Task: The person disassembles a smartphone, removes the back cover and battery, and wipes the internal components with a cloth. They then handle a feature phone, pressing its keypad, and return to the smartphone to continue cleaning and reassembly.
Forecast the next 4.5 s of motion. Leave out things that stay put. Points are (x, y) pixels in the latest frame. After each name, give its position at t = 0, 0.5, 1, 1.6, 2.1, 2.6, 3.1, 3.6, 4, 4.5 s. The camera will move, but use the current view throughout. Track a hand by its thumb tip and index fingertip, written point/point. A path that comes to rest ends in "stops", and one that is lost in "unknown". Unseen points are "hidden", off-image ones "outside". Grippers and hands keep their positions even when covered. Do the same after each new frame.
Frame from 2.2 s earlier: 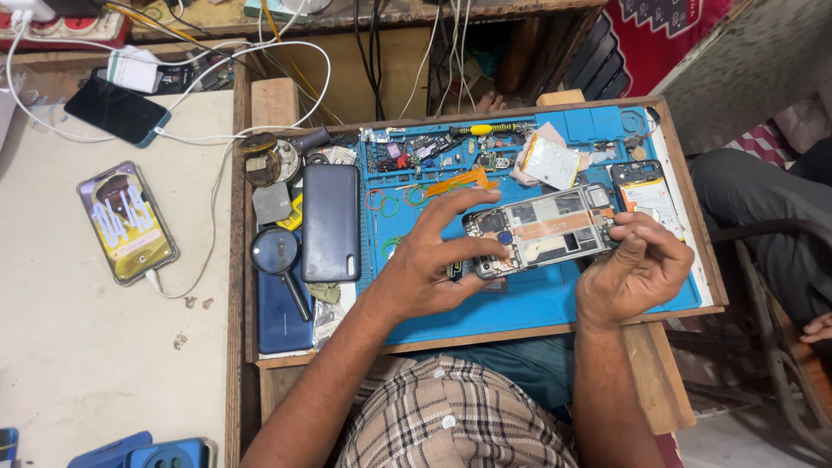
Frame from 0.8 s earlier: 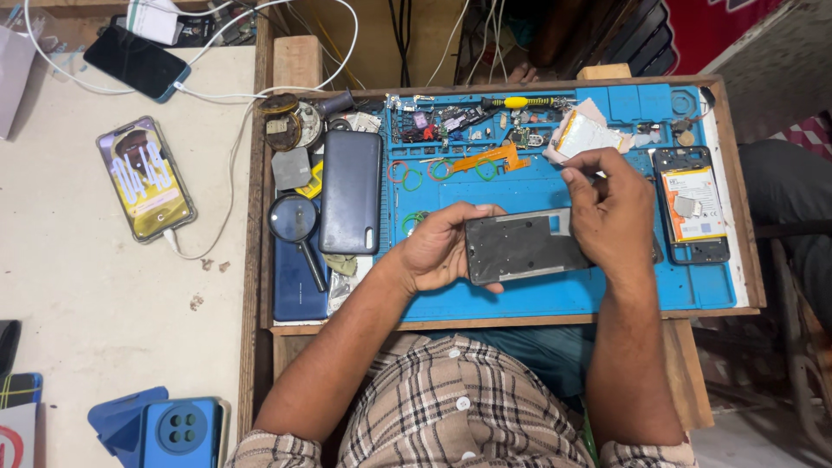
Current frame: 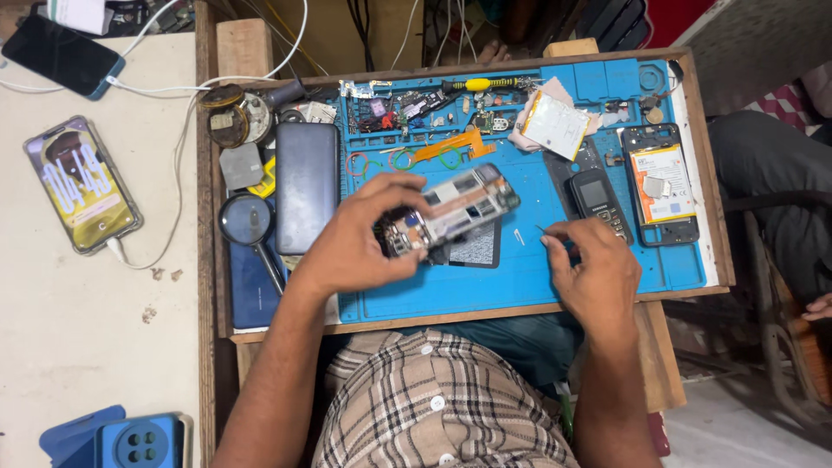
opened smartphone chassis: (449, 212) (450, 226) (451, 221) (457, 239) (452, 239) (446, 237) stops
silver phone battery with yellow edges: (555, 126) (545, 125) (609, 90) (482, 231) (461, 235) (468, 234) (460, 233) stops
left hand: (417, 259)/(426, 212) (420, 267)/(438, 196) (405, 264)/(465, 187) (409, 259)/(489, 167) (403, 260)/(472, 173) (411, 263)/(460, 162) stops
right hand: (544, 239)/(552, 230) (545, 162)/(559, 109) (623, 106)/(620, 94) (504, 213)/(490, 202) (469, 228)/(467, 200) (485, 215)/(475, 199) (474, 214)/(466, 201) (471, 214)/(464, 200) (463, 224)/(462, 202) (463, 228)/(461, 201)

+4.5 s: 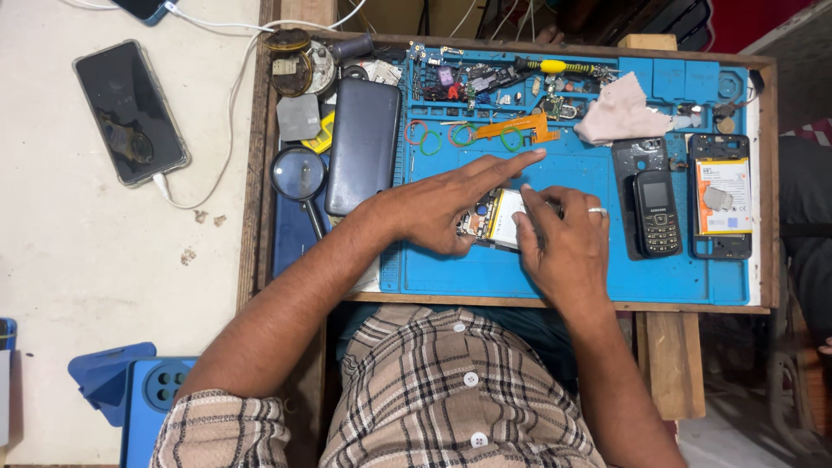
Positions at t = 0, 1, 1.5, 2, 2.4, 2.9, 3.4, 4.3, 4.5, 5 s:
opened smartphone chassis: (504, 220) (541, 197) (535, 195) (528, 200) (493, 202) (486, 211) (484, 223) (491, 227) stops
silver phone battery with yellow edges: (517, 220) (547, 201) (540, 208) (534, 215) (497, 217) (488, 224) (484, 233) (488, 238) stops
left hand: (473, 248)/(539, 151) (497, 213)/(532, 93) (497, 174)/(516, 135) (517, 209)/(527, 167) (459, 172)/(514, 167) (450, 172)/(500, 173) (456, 173)/(496, 186) (473, 171)/(522, 191) (476, 167)/(528, 191) (481, 175)/(525, 195)
right hand: (520, 219)/(525, 191) (534, 237)/(585, 199) (519, 242)/(572, 211) (505, 249)/(562, 209) (487, 234)/(535, 174) (491, 219)/(519, 173) (516, 198)/(521, 174) (549, 198)/(556, 188) (546, 203)/(547, 188) (537, 218)/(529, 202)

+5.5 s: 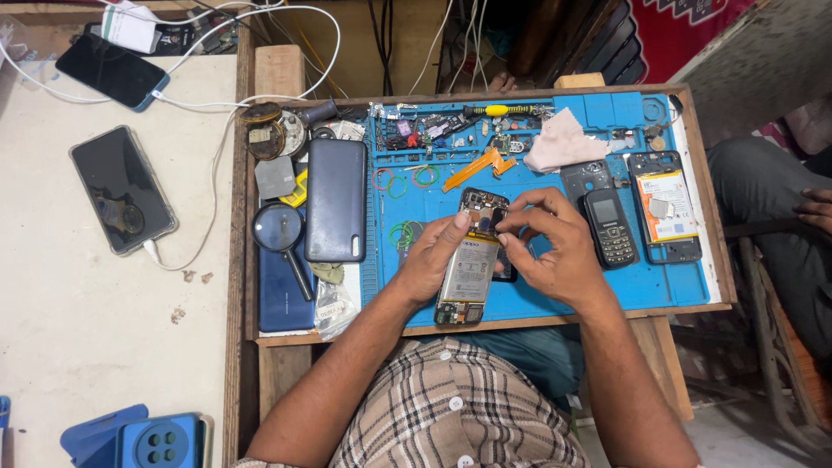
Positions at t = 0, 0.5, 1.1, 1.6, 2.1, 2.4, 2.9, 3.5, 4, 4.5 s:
left hand: (460, 215)/(500, 224) (467, 213)/(500, 226) (459, 208)/(494, 214) (461, 209)/(491, 219) (481, 220)/(510, 238) (483, 221)/(511, 238) (479, 221)/(506, 238) (474, 219)/(504, 232) (471, 218)/(499, 237) (475, 220)/(497, 236)

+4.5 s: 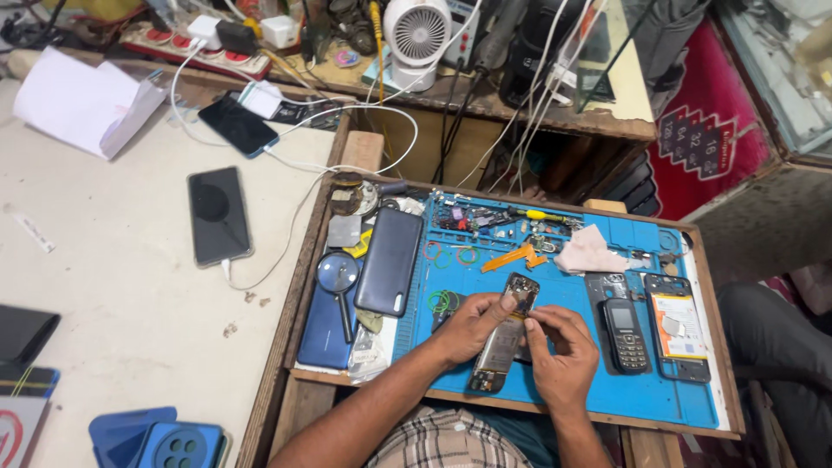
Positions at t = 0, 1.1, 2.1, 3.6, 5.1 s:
opened smartphone chassis: (504, 333) (498, 332) (502, 324) (491, 307) (493, 296)
silver phone battery with yellow edges: (501, 346) (493, 342) (499, 335) (494, 315) hidden
left hand: (510, 299)/(526, 318) (504, 293)/(528, 311) (492, 277)/(531, 302) (471, 274)/(506, 283) (462, 291)/(513, 273)
right hand: (530, 323)/(533, 313) (523, 318)/(528, 316) (531, 318)/(535, 309) (481, 390)/(510, 336) (596, 354)/(600, 336)

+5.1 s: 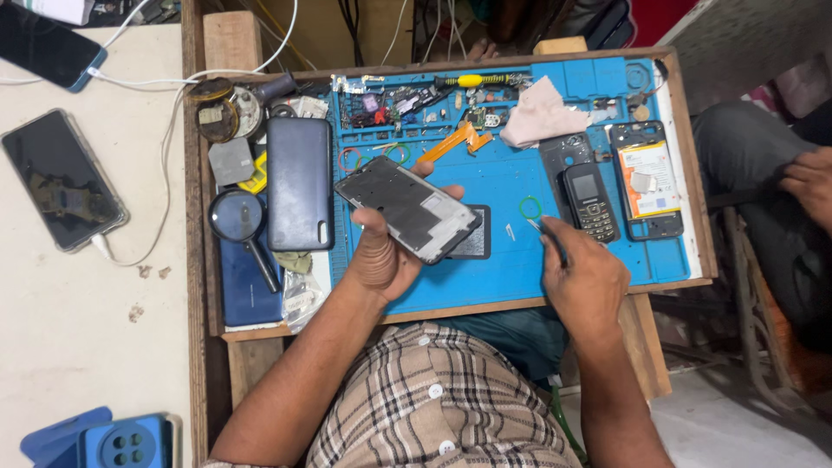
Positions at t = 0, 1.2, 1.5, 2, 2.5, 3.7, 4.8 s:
opened smartphone chassis: (407, 209) (422, 224) (426, 225) (427, 225) (424, 221) (412, 218) (397, 210)
small thin metal blade: (536, 226) (464, 254) (459, 251) (458, 255) hidden hidden hidden
left hand: (361, 217)/(430, 171) (342, 208)/(437, 196) (349, 210)/(440, 198) (349, 209)/(440, 194) (348, 207)/(436, 193) (341, 200)/(430, 184) (335, 193)/(404, 177)
right hand: (543, 238)/(544, 217) (466, 259)/(469, 251) (461, 262)/(475, 251) (461, 258)/(474, 261) (462, 256)/(474, 257) (456, 273)/(465, 273) (480, 275)/(482, 270)

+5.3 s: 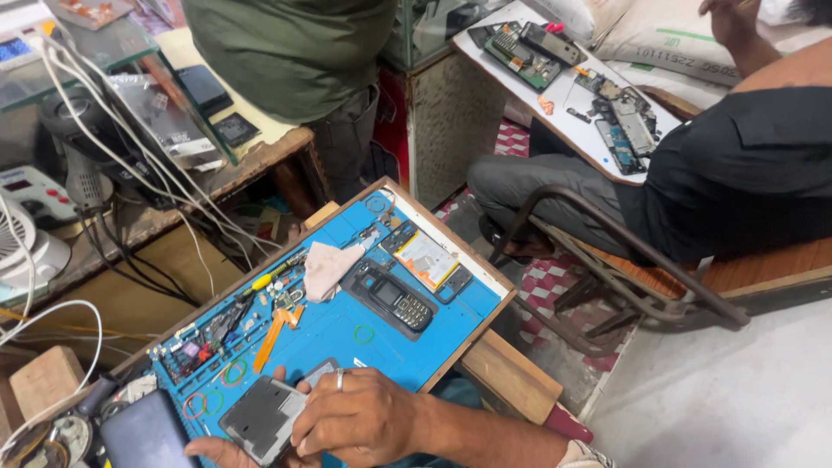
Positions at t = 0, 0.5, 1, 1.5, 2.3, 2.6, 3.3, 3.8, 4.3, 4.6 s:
opened smartphone chassis: (265, 419) (280, 418) (279, 419) (262, 427) (266, 426) (265, 422) (272, 416) (274, 417) (287, 409) (283, 411)
small thin metal blade: hidden hidden hidden hidden hidden (314, 409) (303, 406) (295, 403) (314, 372) hidden
left hand: (182, 448)/(273, 376) (202, 445)/(291, 376) (204, 447)/(290, 374) (203, 464)/(262, 378) (174, 464)/(268, 386) (176, 459)/(262, 385) (191, 444)/(274, 393) (189, 449)/(273, 393) (206, 436)/(291, 384) (201, 439)/(284, 387)
right hand: (315, 443)/(310, 444) (325, 442)/(318, 449) (332, 447)/(324, 453) (329, 449)/(328, 447) (342, 436)/(343, 429) (321, 427)/(321, 414) (297, 436)/(298, 424) (309, 399)/(307, 385) (322, 358)/(318, 348) (310, 397)/(308, 385)

